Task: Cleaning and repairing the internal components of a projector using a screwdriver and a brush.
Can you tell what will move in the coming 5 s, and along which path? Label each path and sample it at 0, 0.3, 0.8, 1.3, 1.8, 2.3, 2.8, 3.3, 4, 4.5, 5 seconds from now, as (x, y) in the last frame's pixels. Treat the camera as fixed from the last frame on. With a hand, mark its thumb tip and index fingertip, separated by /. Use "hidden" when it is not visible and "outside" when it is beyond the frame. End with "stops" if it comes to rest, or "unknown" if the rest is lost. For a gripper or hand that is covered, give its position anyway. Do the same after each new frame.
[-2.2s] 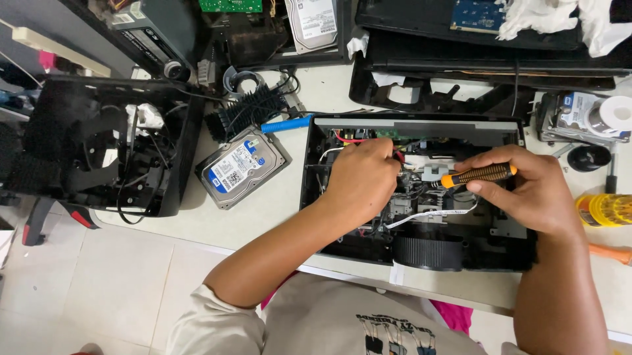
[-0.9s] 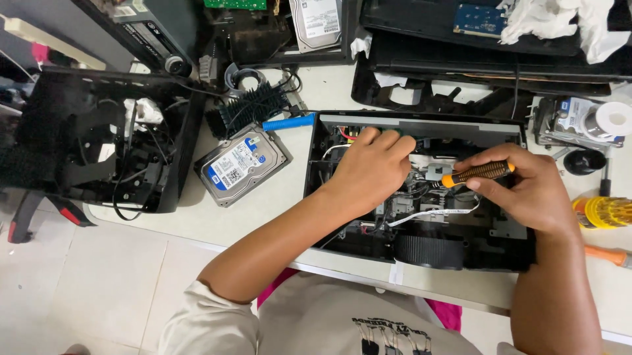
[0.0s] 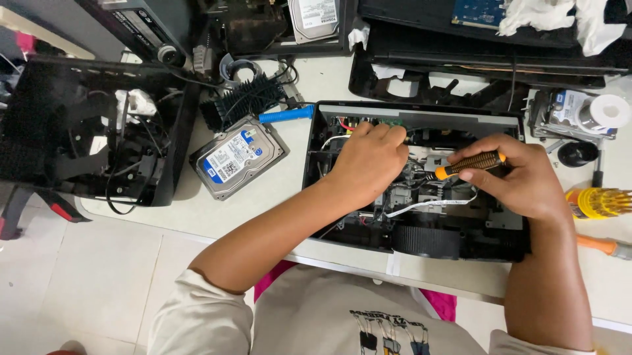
left hand: (381, 157)/(390, 157) (380, 158)/(388, 170) (381, 158)/(384, 167) (373, 157)/(384, 171) (374, 163)/(390, 167) (368, 166)/(381, 173) (388, 157)/(389, 164) (388, 161)/(384, 172) (378, 158)/(385, 164) (384, 154)/(389, 165) (377, 159)/(380, 171)

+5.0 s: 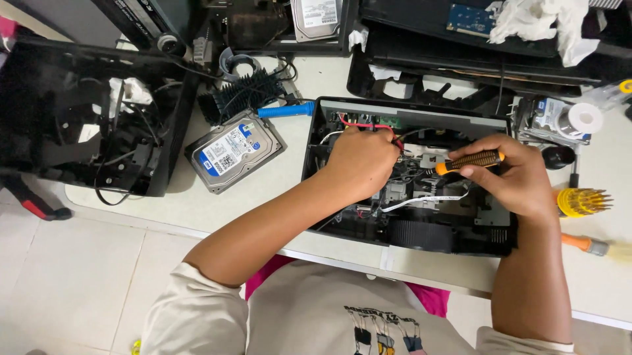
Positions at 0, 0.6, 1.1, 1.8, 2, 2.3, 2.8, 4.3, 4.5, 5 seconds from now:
orange and black screwdriver: (458, 164) (517, 155) (486, 174) (505, 185) (506, 189) (503, 191) (498, 184) stops
red and black wire with connector: (398, 143) (398, 140) (396, 141) (397, 164) (399, 169) (395, 144) (399, 143) stops
left hand: (374, 157)/(377, 169) (386, 157)/(387, 162) (382, 158)/(387, 164) (397, 184)/(403, 177) (401, 191)/(402, 187) (375, 163)/(371, 170) (375, 156)/(383, 161) (375, 151)/(385, 152) (378, 150)/(389, 151) (386, 155)/(381, 160)
right hand: (462, 168)/(465, 154) (538, 154)/(545, 129) (497, 176)/(519, 151) (519, 188)/(540, 165) (521, 192)/(541, 170) (517, 193)/(536, 173) (507, 184)/(525, 168) stops

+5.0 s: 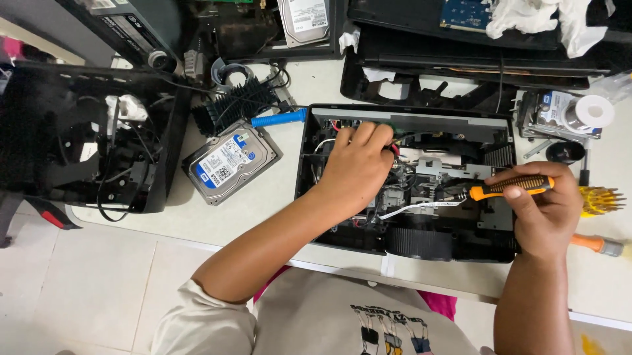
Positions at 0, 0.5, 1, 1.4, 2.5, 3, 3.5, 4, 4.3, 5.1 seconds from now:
orange and black screwdriver: (496, 188) (495, 187) (496, 187) (515, 183) (427, 145) (427, 145) (420, 147) (420, 147) (422, 148) (412, 148)
left hand: (380, 161)/(375, 166) (387, 163)/(387, 168) (386, 163)/(390, 171) (382, 164)/(389, 169) (386, 164)/(385, 168) (384, 168)/(384, 175) (385, 165)/(384, 171) (389, 169)/(387, 174) stops
right hand: (509, 188)/(523, 171) (507, 184)/(521, 170) (507, 183)/(520, 170) (538, 179)/(543, 164) (422, 147)/(434, 123) (424, 143)/(436, 122) (411, 150)/(430, 125) (417, 154)/(433, 125) (418, 153)/(436, 126) (406, 154)/(420, 126)

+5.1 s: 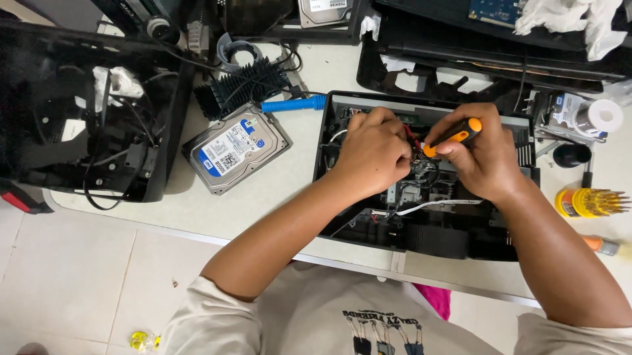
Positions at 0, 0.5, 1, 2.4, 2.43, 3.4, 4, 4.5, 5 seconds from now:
orange and black screwdriver: (443, 141) (448, 141) (446, 140) (436, 116) stops
right hand: (438, 147)/(453, 118) (447, 145)/(460, 119) (442, 145)/(455, 118) (428, 102)/(437, 83) (428, 102)/(437, 84) (420, 109)/(433, 91) (426, 107)/(439, 91) (429, 106)/(444, 91) (423, 108)/(435, 91)

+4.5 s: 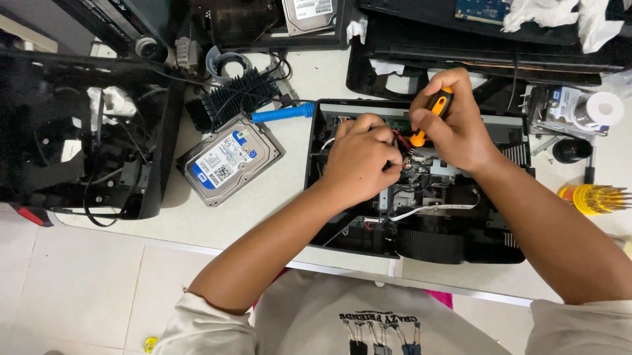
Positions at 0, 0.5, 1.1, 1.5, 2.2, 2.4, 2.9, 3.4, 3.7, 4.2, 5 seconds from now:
orange and black screwdriver: (427, 123) (423, 124) (424, 123) (494, 149) (528, 145) (517, 147) (510, 154) (516, 150) (520, 149) (517, 152) (514, 149)
left hand: (400, 166)/(398, 169) (397, 166)/(397, 171) (399, 167)/(399, 170) (401, 168)/(403, 165) (398, 166)/(398, 171) (398, 164)/(397, 170) (398, 163)/(396, 171) (399, 161)/(398, 169) (388, 162)/(395, 167) (399, 162)/(396, 173) (391, 161)/(397, 170)
right hand: (417, 110)/(431, 94) (412, 111)/(422, 94) (410, 111)/(419, 93) (485, 153)/(525, 121) (545, 155)/(555, 127) (524, 153)/(544, 130) (511, 161)/(534, 138) (517, 156)/(541, 137) (528, 158)/(547, 136) (519, 160)/(544, 138) (515, 157)/(539, 137)

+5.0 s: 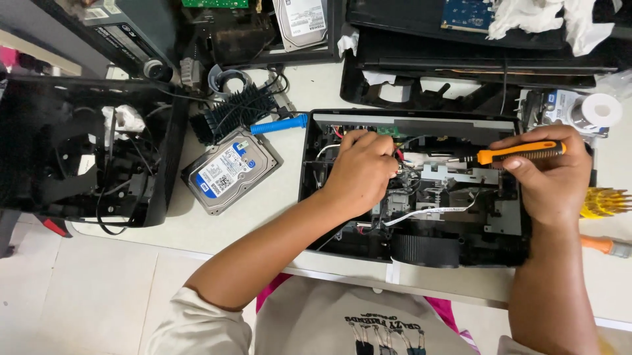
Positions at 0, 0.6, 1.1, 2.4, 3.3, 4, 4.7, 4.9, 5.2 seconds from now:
left hand: (384, 167)/(391, 177) (388, 177)/(391, 179) (384, 170)/(390, 174) (394, 165)/(389, 174) (391, 172)/(394, 180) (387, 176)/(384, 181) (389, 173)/(385, 181) (399, 180)/(396, 187) (396, 183)/(391, 186)
right hand: (505, 160)/(529, 140) (519, 152)/(542, 136) (511, 157)/(536, 140) (512, 157)/(534, 140) (515, 149)/(535, 138) (514, 155)/(536, 139) stops

